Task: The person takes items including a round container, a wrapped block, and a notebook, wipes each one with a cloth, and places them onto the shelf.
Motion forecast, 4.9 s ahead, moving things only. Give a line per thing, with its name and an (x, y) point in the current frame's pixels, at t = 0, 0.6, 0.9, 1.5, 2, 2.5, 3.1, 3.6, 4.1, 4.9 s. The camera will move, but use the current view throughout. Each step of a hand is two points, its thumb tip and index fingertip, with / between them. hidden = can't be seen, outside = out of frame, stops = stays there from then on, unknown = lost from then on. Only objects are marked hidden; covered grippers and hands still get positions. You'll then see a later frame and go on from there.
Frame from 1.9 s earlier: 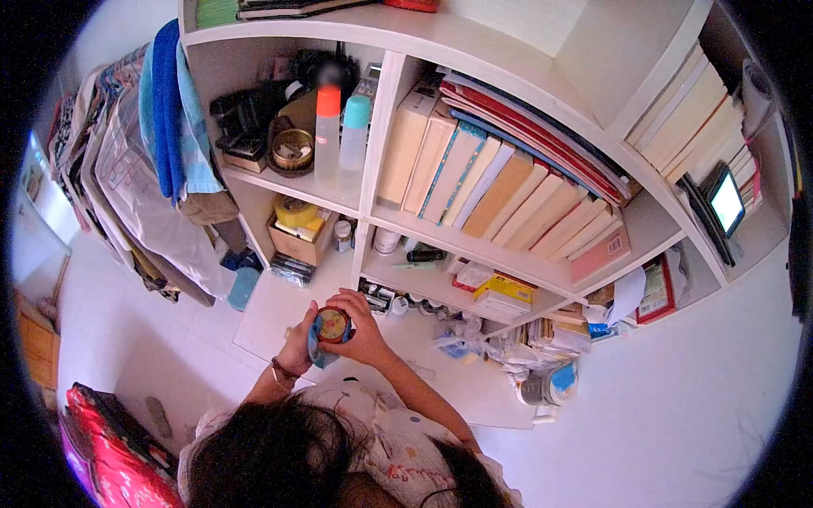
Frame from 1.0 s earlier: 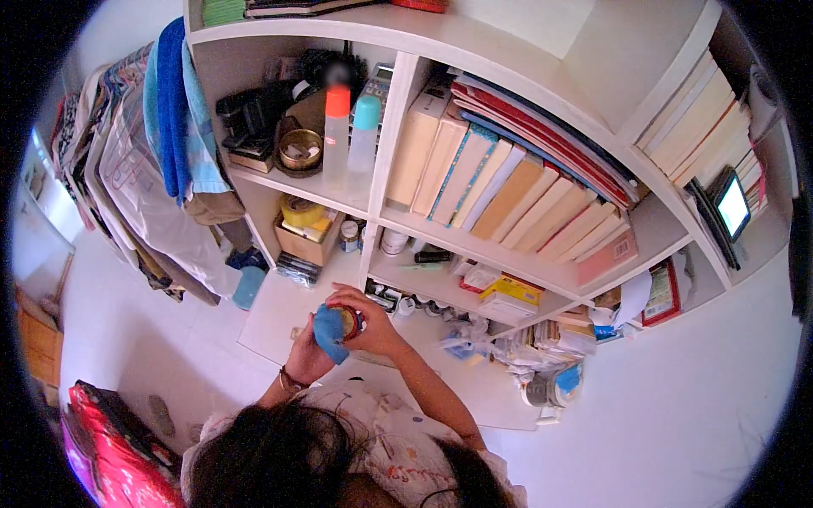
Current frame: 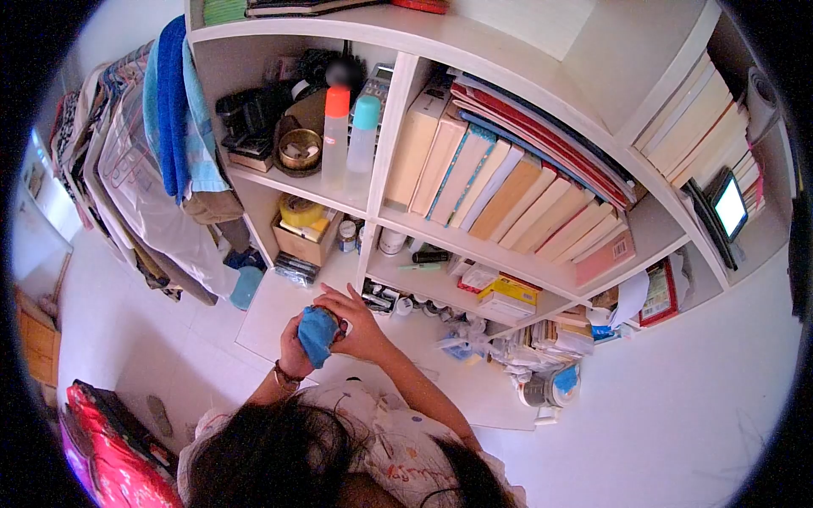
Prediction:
round red tin with yellow label: (339, 328) (337, 334) (338, 336) (339, 338) hidden hidden hidden hidden hidden (322, 343)
left hand: (298, 312)/(326, 308) (306, 316)/(327, 312) (315, 317)/(334, 313) (316, 319)/(332, 310) (296, 298)/(317, 296) (306, 300)/(332, 300) (303, 301)/(324, 302) (306, 310)/(328, 310) (304, 309)/(322, 324) (293, 306)/(313, 296)
right hand: (326, 349)/(317, 306) (331, 354)/(317, 313) (330, 358)/(321, 309) (330, 356)/(322, 315) (323, 341)/(323, 307) (333, 324)/(324, 300) (320, 343)/(322, 305) (323, 352)/(325, 314) (320, 347)/(328, 307) (311, 350)/(317, 314)

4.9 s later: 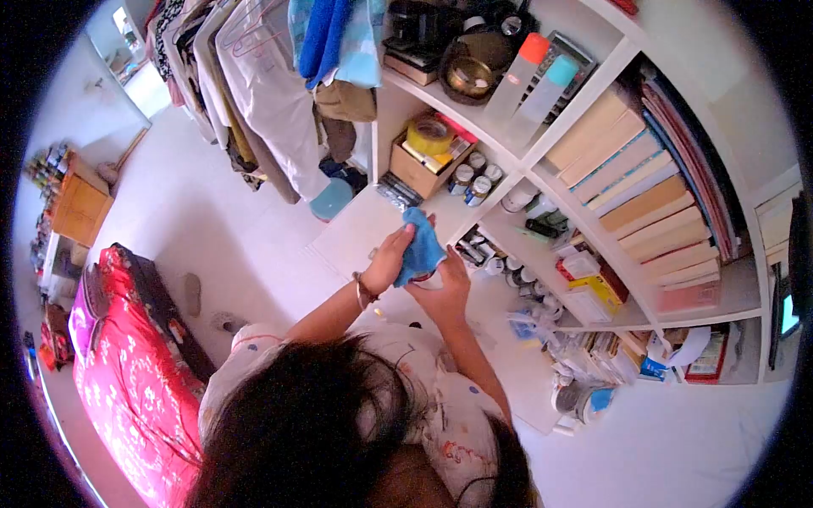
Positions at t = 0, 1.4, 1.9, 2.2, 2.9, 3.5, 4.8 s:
round red tin with yellow label: (424, 272) (441, 279) (434, 280) hidden hidden hidden (455, 286)
blue cleaning cloth: (419, 249) (431, 259) (422, 265) (404, 259) (410, 264) (401, 249) (358, 261)
left hand: (410, 224)/(430, 222) (432, 233)/(455, 248) (423, 242)/(445, 256) (402, 240)/(425, 252) (404, 242)/(429, 258) (402, 233)/(427, 226) (359, 271)/(349, 266)
right hand: (411, 275)/(434, 241) (420, 286)/(444, 246) (417, 288)/(444, 252) (453, 279)/(460, 265) (655, 441)/(773, 382) (409, 270)/(412, 246) (444, 291)/(465, 278)

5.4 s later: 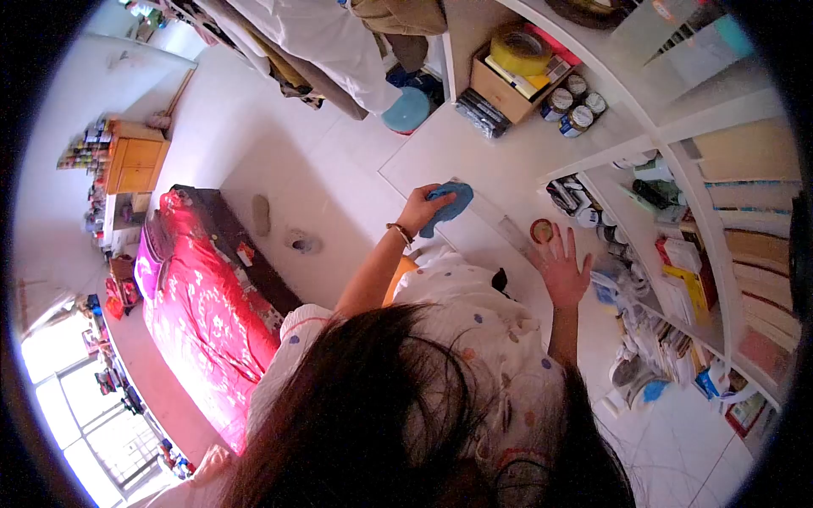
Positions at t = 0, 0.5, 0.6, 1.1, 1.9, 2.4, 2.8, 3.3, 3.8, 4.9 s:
round red tin with yellow label: (542, 231) (542, 231) (542, 231) (542, 231) (542, 231) (542, 231) (547, 229) (550, 234) (532, 234) (522, 267)
blue cleaning cloth: (448, 204) (474, 166) (403, 168) (400, 167) (395, 166) (539, 250) (555, 284) (567, 244) (559, 254) (546, 257)
left hand: (454, 196)/(452, 195) (459, 177)/(467, 151) (462, 188)/(474, 160) (468, 190)/(483, 162) (430, 176)/(454, 140) (505, 209)/(505, 194) (546, 249)/(545, 215) (545, 263)/(559, 220) (536, 263)/(545, 212) (525, 287)/(540, 235)
right hand: (578, 251)/(575, 226) (590, 218)/(538, 183) (600, 212)/(547, 171) (588, 202)/(516, 164) (611, 241)/(548, 191) (567, 263)/(556, 255) (579, 283)/(573, 278) (582, 256)/(565, 254) (573, 263)/(577, 248) (541, 249)/(552, 251)

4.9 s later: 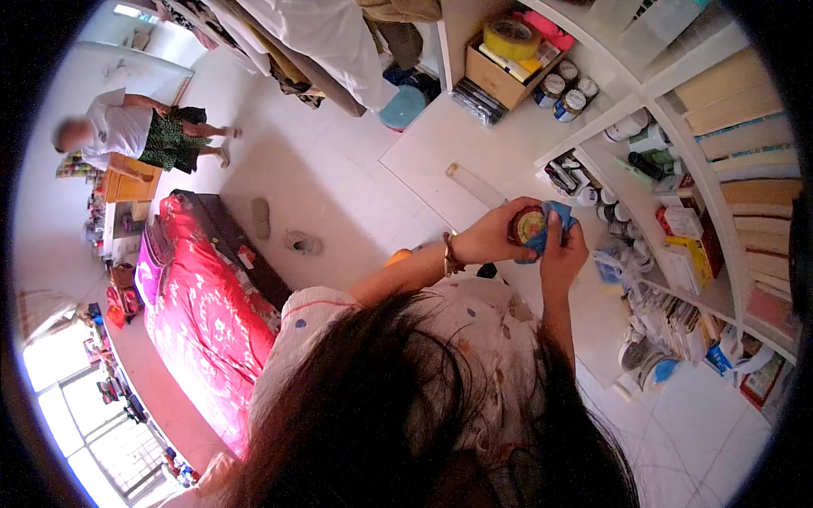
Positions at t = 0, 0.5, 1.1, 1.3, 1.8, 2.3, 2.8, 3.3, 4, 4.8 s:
round red tin with yellow label: (528, 227) (529, 229) (543, 221) (550, 219) (539, 216) (538, 222) (538, 224) (509, 205) (525, 205) (527, 204)
blue cleaning cloth: (550, 227) (551, 233) (566, 214) (572, 211) (557, 227) (554, 235) (564, 236) hidden (531, 238) (542, 240)
left hand: (532, 256)/(542, 204) (532, 266)/(544, 208) (551, 252)/(550, 188) (548, 253)/(559, 189) (536, 249)/(551, 191) (534, 250)/(550, 200) (533, 257)/(548, 200) (515, 243)/(512, 178) (525, 238)/(526, 180) (529, 237)/(533, 179)
right hand: (544, 219)/(555, 221) (550, 223)/(551, 217) (574, 229)/(559, 208) (593, 226)/(574, 201) (574, 222)/(549, 196) (562, 237)/(551, 203) (561, 231)/(555, 215) unknown

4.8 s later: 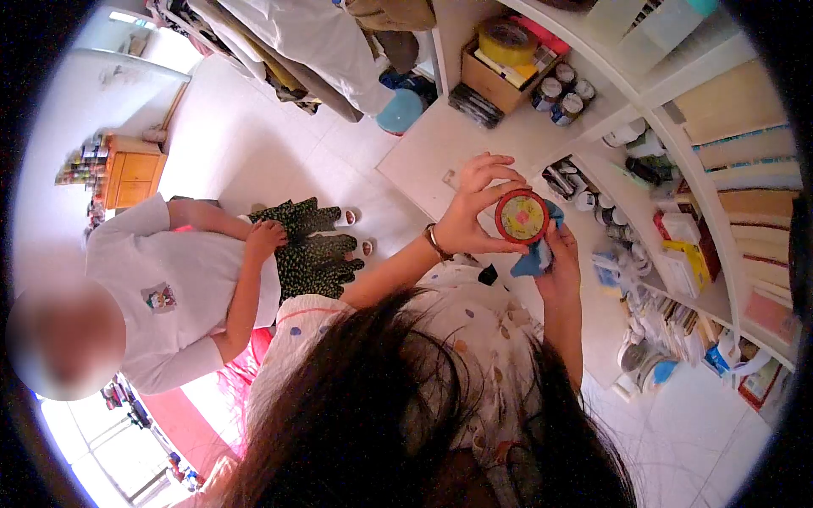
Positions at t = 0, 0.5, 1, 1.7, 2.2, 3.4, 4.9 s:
round red tin with yellow label: (522, 217) (479, 177) (512, 208) (521, 216) (524, 221) (525, 214) (586, 192)
blue cleaning cloth: (537, 250) (553, 218) (529, 216) (547, 215) (540, 225) (534, 190) (559, 239)
left hand: (524, 249)/(528, 192) (489, 204)/(477, 155) (514, 227)/(522, 185) (521, 228)/(528, 207) (526, 235)/(531, 212) (516, 221)/(521, 203) (422, 136)/(527, 161)
right hand: (550, 221)/(536, 210) (585, 229)/(570, 202) (525, 219)/(538, 195) (529, 224)/(548, 212) (549, 213)/(554, 210) (544, 200)/(538, 183) (614, 211)/(577, 185)

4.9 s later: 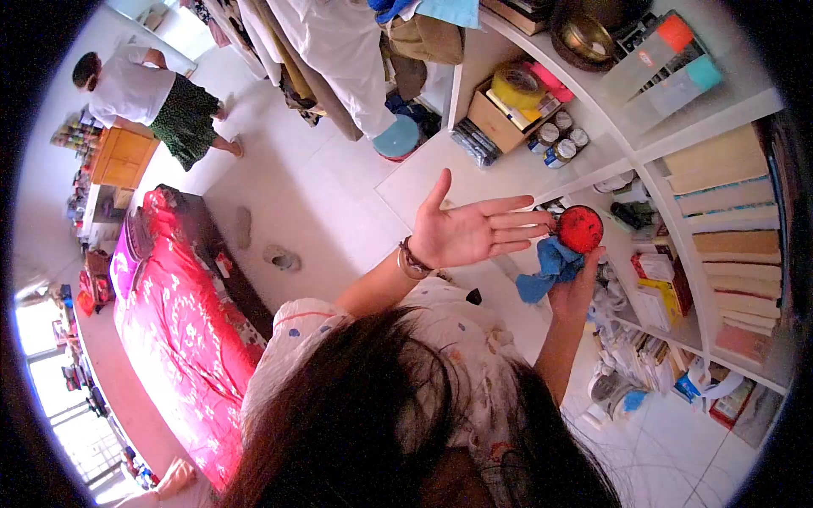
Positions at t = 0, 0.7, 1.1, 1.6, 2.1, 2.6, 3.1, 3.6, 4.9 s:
blue cleaning cloth: (550, 269) hidden hidden hidden hidden hidden (541, 300) (474, 202) (496, 224)
paper-wrapped block: hidden hidden hidden hidden hidden hidden (480, 195) (482, 234) (515, 219)
left hand: (450, 164)/(536, 198) (415, 190)/(422, 183) (349, 184)/(349, 175) (290, 199)/(290, 183) (295, 187)/(313, 177) (362, 175)/(378, 165) (437, 143)/(508, 112) (481, 181)/(525, 156) (508, 235)/(521, 185)

